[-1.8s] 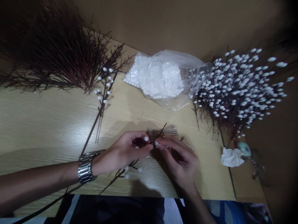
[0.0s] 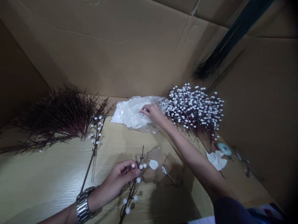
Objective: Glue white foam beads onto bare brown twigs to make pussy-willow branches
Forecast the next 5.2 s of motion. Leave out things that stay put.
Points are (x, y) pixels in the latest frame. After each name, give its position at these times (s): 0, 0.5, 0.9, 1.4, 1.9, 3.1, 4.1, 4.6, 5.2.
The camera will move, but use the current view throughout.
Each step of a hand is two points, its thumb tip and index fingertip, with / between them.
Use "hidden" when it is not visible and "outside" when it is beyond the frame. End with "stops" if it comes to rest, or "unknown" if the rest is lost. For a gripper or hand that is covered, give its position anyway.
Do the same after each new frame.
brown twig with white beads: (133, 185) (136, 189) (140, 190) (137, 189) (135, 187) (132, 190) (131, 191) (134, 184) (133, 186)
white foam bead: (145, 166) (148, 170) (150, 168) (145, 170) (143, 167) (142, 171) (141, 172) (143, 170) (140, 171)
white foam bead: hidden hidden hidden (144, 152) (146, 159) (142, 164) stops
left hand: (142, 168)/(138, 177) (145, 172)/(140, 180) (145, 177)/(146, 173) (143, 165)/(142, 171) (141, 163)/(142, 166) (139, 167)/(139, 171) (139, 168)/(140, 171) (140, 164)/(138, 173) (140, 165)/(136, 173)
right hand: (141, 111)/(142, 113) (146, 150)/(147, 152) (146, 150)/(147, 153) (143, 153)/(144, 152) (147, 161)/(144, 156) (146, 169)/(140, 162) (144, 168)/(139, 162) (153, 127)/(150, 124) (138, 112)/(138, 111)

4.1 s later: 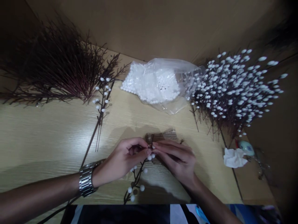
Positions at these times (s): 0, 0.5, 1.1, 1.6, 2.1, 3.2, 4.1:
brown twig with white beads: (139, 173) (143, 167) (142, 170) (142, 173) (145, 176) (147, 174) (150, 172)
white foam bead: (153, 156) (155, 154) (153, 156) (153, 158) (155, 164) hidden hidden
right hand: (156, 151)/(154, 146) (178, 105)/(173, 101) (157, 81)/(157, 79) (153, 136)/(152, 139) (161, 138)/(157, 142) (158, 149)/(155, 143) (158, 145)/(154, 142)

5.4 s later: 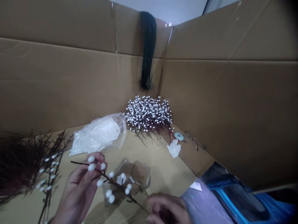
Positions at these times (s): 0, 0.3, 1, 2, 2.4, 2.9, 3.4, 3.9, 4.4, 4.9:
brown twig with white beads: (114, 183) (127, 178) (161, 117) hidden hidden hidden hidden hidden hidden hidden
white foam bead: (92, 167) (114, 164) hidden hidden hidden hidden hidden hidden hidden hidden
left hand: (95, 167)/(97, 167) (117, 161)/(116, 162) (106, 178)/(105, 184) outside (67, 179)/(78, 181) (69, 174)/(68, 191) (60, 185)/(68, 190) (64, 201)/(71, 186) (67, 198)/(79, 187) (67, 201)/(80, 181)
right hand: (142, 218)/(140, 205) (149, 204)/(147, 209) (168, 121)/(167, 126) outside (75, 189)/(62, 195) (81, 187)/(57, 191) (86, 178)/(66, 181) (85, 185)/(60, 193) (81, 183)/(65, 189) (86, 190)/(66, 192)

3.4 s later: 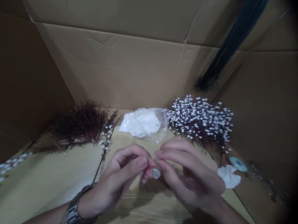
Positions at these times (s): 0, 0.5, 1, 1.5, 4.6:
left hand: (147, 158)/(152, 166) (152, 176)/(165, 167) (150, 173)/(162, 169) (144, 173)/(158, 163) (150, 172)/(161, 160)
right hand: (160, 162)/(155, 158) (167, 170)/(160, 170) (171, 169)/(161, 167) (179, 180)/(158, 170) (168, 165)/(159, 166)

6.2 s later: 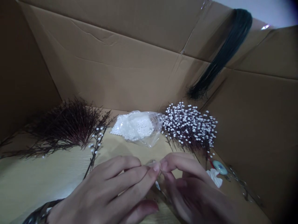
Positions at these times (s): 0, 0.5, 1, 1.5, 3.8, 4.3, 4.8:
left hand: (153, 196)/(160, 174) (153, 197)/(162, 172) (153, 204)/(160, 173) (154, 206)/(162, 174) (153, 214)/(164, 174) (154, 210)/(164, 174) (152, 207)/(163, 181)
right hand: (166, 174)/(161, 176) (174, 171)/(173, 180) (162, 176)/(158, 172) (171, 173)/(167, 171) (175, 180)/(184, 181) unknown

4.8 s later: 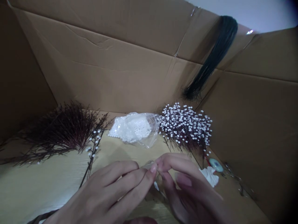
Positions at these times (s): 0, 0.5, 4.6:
left hand: (149, 205)/(158, 179) (146, 206)/(158, 173) (148, 212)/(161, 173)
right hand: (164, 179)/(159, 170) (171, 176)/(179, 163) (166, 179)/(181, 154)

